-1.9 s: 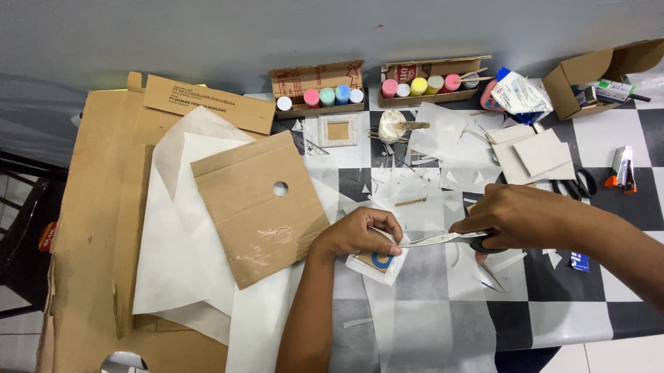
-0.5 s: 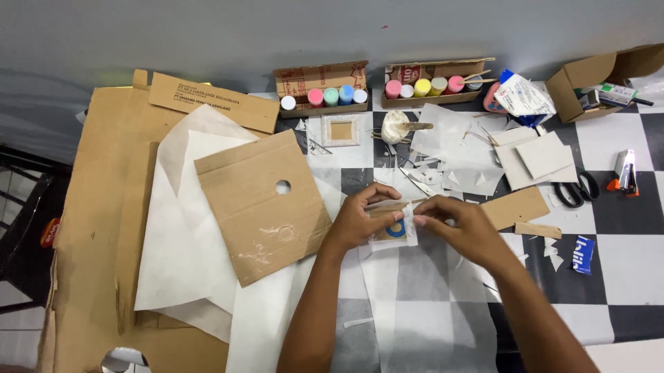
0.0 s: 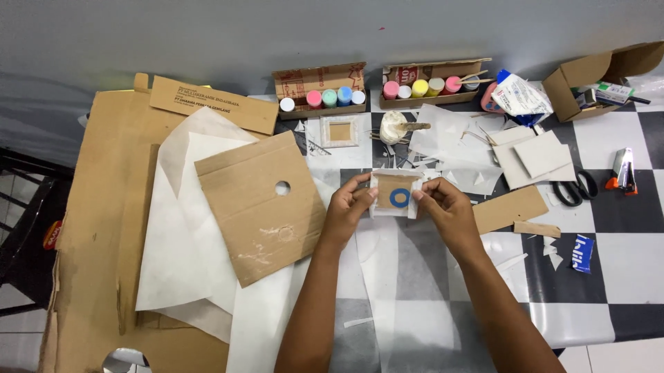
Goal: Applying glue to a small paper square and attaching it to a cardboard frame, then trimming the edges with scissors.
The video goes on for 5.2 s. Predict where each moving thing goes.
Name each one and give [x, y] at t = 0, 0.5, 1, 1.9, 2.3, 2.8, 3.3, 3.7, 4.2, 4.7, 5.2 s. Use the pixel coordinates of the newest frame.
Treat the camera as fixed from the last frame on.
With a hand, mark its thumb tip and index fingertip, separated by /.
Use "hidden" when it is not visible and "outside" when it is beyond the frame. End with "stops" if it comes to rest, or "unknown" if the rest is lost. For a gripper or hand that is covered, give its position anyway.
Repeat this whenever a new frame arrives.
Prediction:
paper-wrapped cardboard square with blue ring: [395, 194] [387, 180] [390, 175] [390, 174] [378, 190] [372, 186] stops
flat wooden glue stick: [413, 126] [413, 126] [413, 126] [413, 126] [413, 126] [413, 126] [426, 122] [429, 134] [391, 169] stops
left hand: [373, 191]/[374, 175] [365, 185]/[362, 180] [374, 190]/[375, 168] [376, 197]/[372, 162] [384, 197]/[372, 167] [372, 185]/[371, 180] [378, 185]/[371, 176] [374, 182]/[370, 171] [372, 184]/[371, 172] [372, 182]/[371, 172] [362, 178]/[366, 166]
right hand: [416, 193]/[419, 194] [409, 174]/[412, 171] [406, 180]/[407, 172] [408, 179]/[409, 170] [398, 187]/[393, 181] [416, 140]/[435, 118] [441, 119]/[438, 114] [454, 131]/[447, 126] [411, 164]/[405, 157] stops

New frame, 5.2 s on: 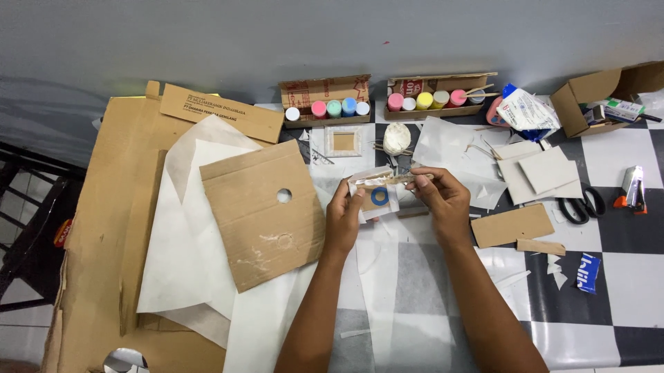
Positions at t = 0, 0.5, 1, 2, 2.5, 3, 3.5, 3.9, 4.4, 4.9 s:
flat wooden glue stick: [394, 179] [399, 176] [391, 180] [402, 177] [395, 178] [408, 175] stops
right hand: [418, 176]/[411, 169] [422, 174]/[417, 167] [418, 186]/[411, 178] [427, 180]/[420, 174] [422, 180]/[413, 174] [436, 176]/[428, 172] [434, 176]/[426, 171] stops

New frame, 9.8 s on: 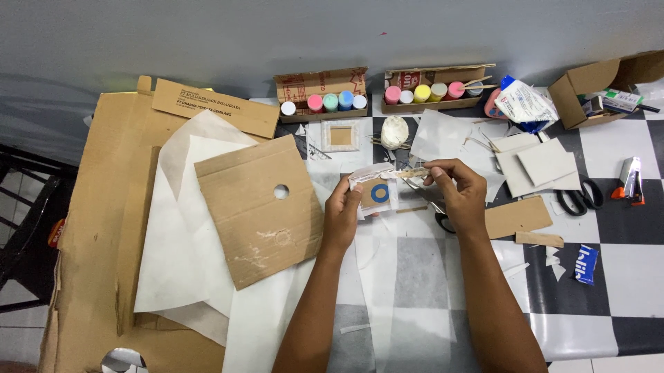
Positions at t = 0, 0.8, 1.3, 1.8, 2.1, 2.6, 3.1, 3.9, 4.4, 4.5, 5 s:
paper-wrapped cardboard square with blue ring: [373, 191] [376, 192] [374, 192] [378, 196] [378, 195] [376, 195] [377, 194] [388, 207] stops
flat wooden glue stick: [411, 173] [407, 172] [416, 152] [416, 136] [418, 133] [417, 134] [417, 135] [424, 136] stops
left hand: [359, 185]/[369, 173] [359, 187]/[364, 172] [364, 189]/[369, 170] [365, 186]/[368, 165] [365, 186]/[367, 164] [362, 186]/[365, 164] [362, 186]/[365, 163] [376, 194]/[376, 179] [381, 195]/[382, 175] [381, 194]/[382, 174] [376, 190]/[378, 191]
right hand: [433, 167]/[424, 165] [429, 168]/[419, 164] [445, 157]/[438, 149] [428, 137]/[420, 133] [437, 136]/[429, 129] [428, 140]/[425, 130] [423, 143]/[426, 129] [399, 182]/[396, 189] [393, 190]/[393, 189] [392, 191]/[391, 188] [388, 193]/[390, 191]

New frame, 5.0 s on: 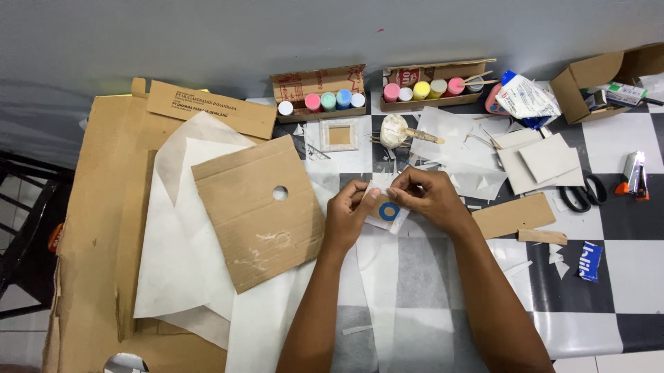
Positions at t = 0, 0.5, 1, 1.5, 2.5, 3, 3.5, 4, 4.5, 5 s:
paper-wrapped cardboard square with blue ring: [386, 205] [377, 203] [378, 205] [379, 207] [376, 209] [388, 199] [387, 190] [377, 195] [375, 198] [372, 203]
left hand: [376, 191]/[378, 191] [367, 187]/[369, 187] [363, 187]/[364, 190] [372, 192]/[371, 191] [370, 192]/[364, 188] [373, 195]/[362, 181] [377, 195]/[363, 180] [374, 194]/[367, 186] [374, 194]/[364, 177] [374, 200]/[372, 182]
right hand: [388, 194]/[390, 192] [390, 196]/[390, 196] [393, 193]/[390, 195] [392, 195]/[392, 196] [391, 191]/[390, 194] [387, 187]/[387, 182] [388, 188]/[389, 179] [384, 192]/[381, 179] [380, 193]/[382, 178] [389, 192]/[383, 186]

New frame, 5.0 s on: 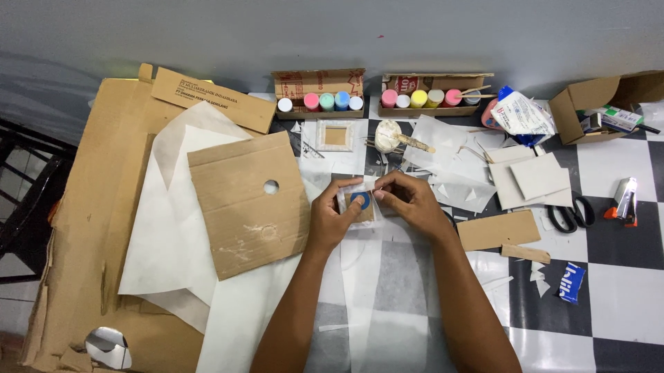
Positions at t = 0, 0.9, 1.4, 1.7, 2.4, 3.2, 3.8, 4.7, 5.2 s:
paper-wrapped cardboard square with blue ring: [359, 204] [359, 211] [356, 212] [355, 210] [351, 210] [353, 217] [357, 224] [355, 230] [355, 230]
black-handled scissors with long steel blades: [445, 216] [445, 216] [445, 216] [445, 216] [423, 208] [433, 215] [424, 222] [413, 221] [412, 223]
left hand: [361, 202]/[361, 184] [369, 209]/[367, 189] [367, 207]/[367, 190] [363, 205]/[364, 188] [361, 207]/[363, 188] [363, 214]/[368, 201] [369, 227]/[375, 212] [368, 234]/[375, 218] [368, 237]/[377, 221]
right hand: [377, 195]/[372, 189] [371, 202]/[370, 189] [397, 170]/[398, 170] [453, 150]/[456, 151] [437, 235]/[439, 208] [451, 247]/[436, 213] [455, 245]/[437, 217] [452, 231]/[420, 212] [446, 236]/[416, 214]

